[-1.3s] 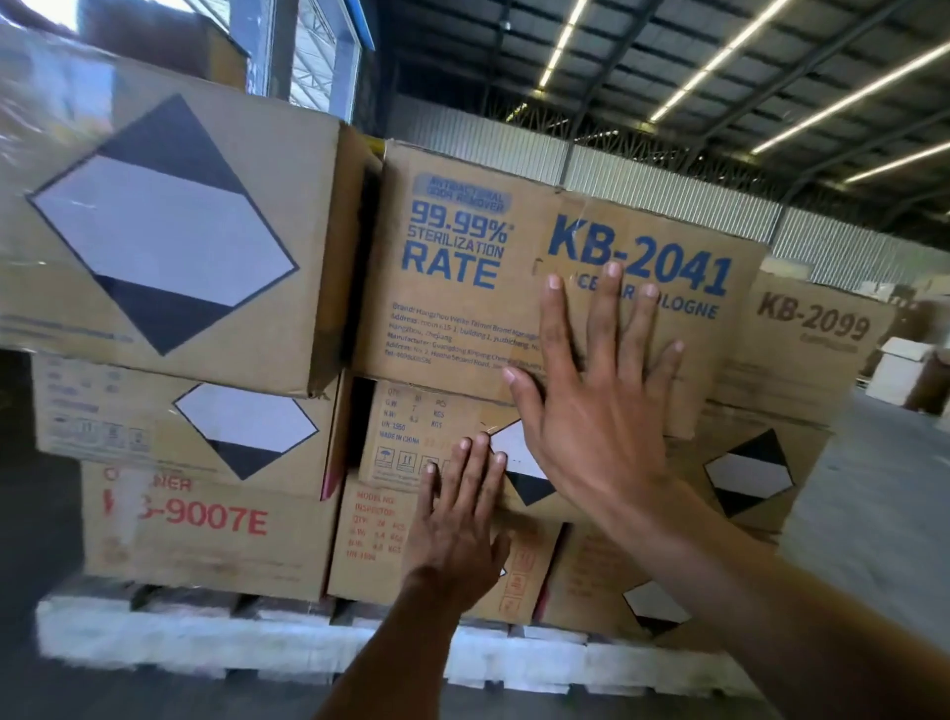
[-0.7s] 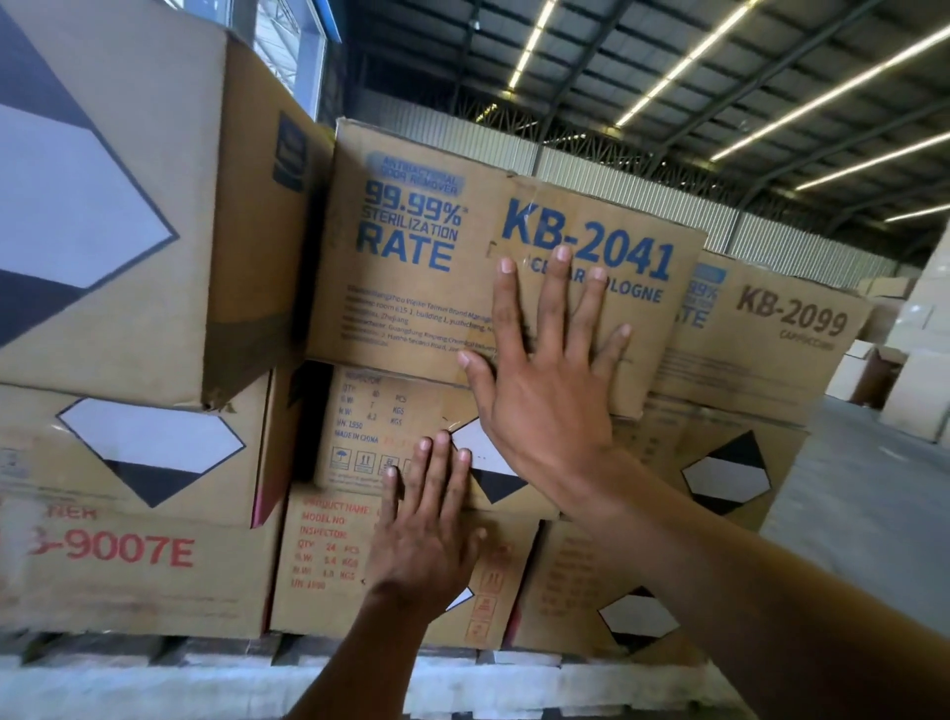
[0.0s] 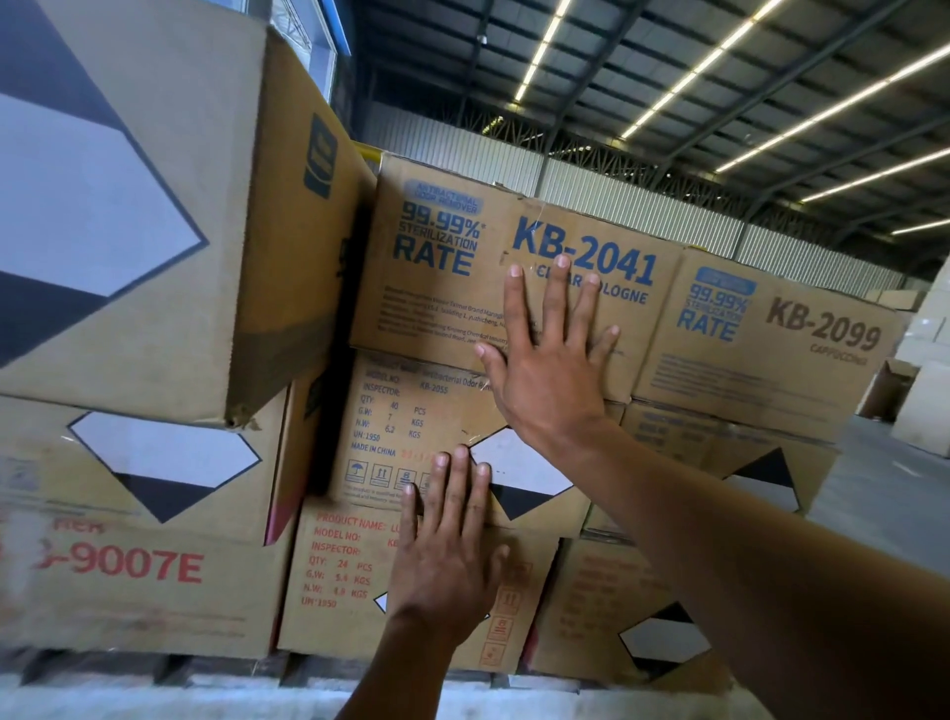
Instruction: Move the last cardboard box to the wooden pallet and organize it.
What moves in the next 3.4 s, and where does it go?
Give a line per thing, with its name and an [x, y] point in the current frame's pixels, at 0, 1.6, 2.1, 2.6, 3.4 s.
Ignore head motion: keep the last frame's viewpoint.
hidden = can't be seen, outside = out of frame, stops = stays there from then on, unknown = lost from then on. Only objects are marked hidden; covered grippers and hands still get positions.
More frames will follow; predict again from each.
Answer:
cardboard box with blue KB-2041 print: [512, 279] [539, 290] stops
cardboard box with diamond label and clear tape: [126, 208] [126, 208] [276, 208] [338, 214] [336, 228]
cardboard box with diamond label: [468, 442] [499, 450] stops
cardboard box with diamond label: [134, 463] [134, 463] [117, 445] [169, 403] [178, 396]

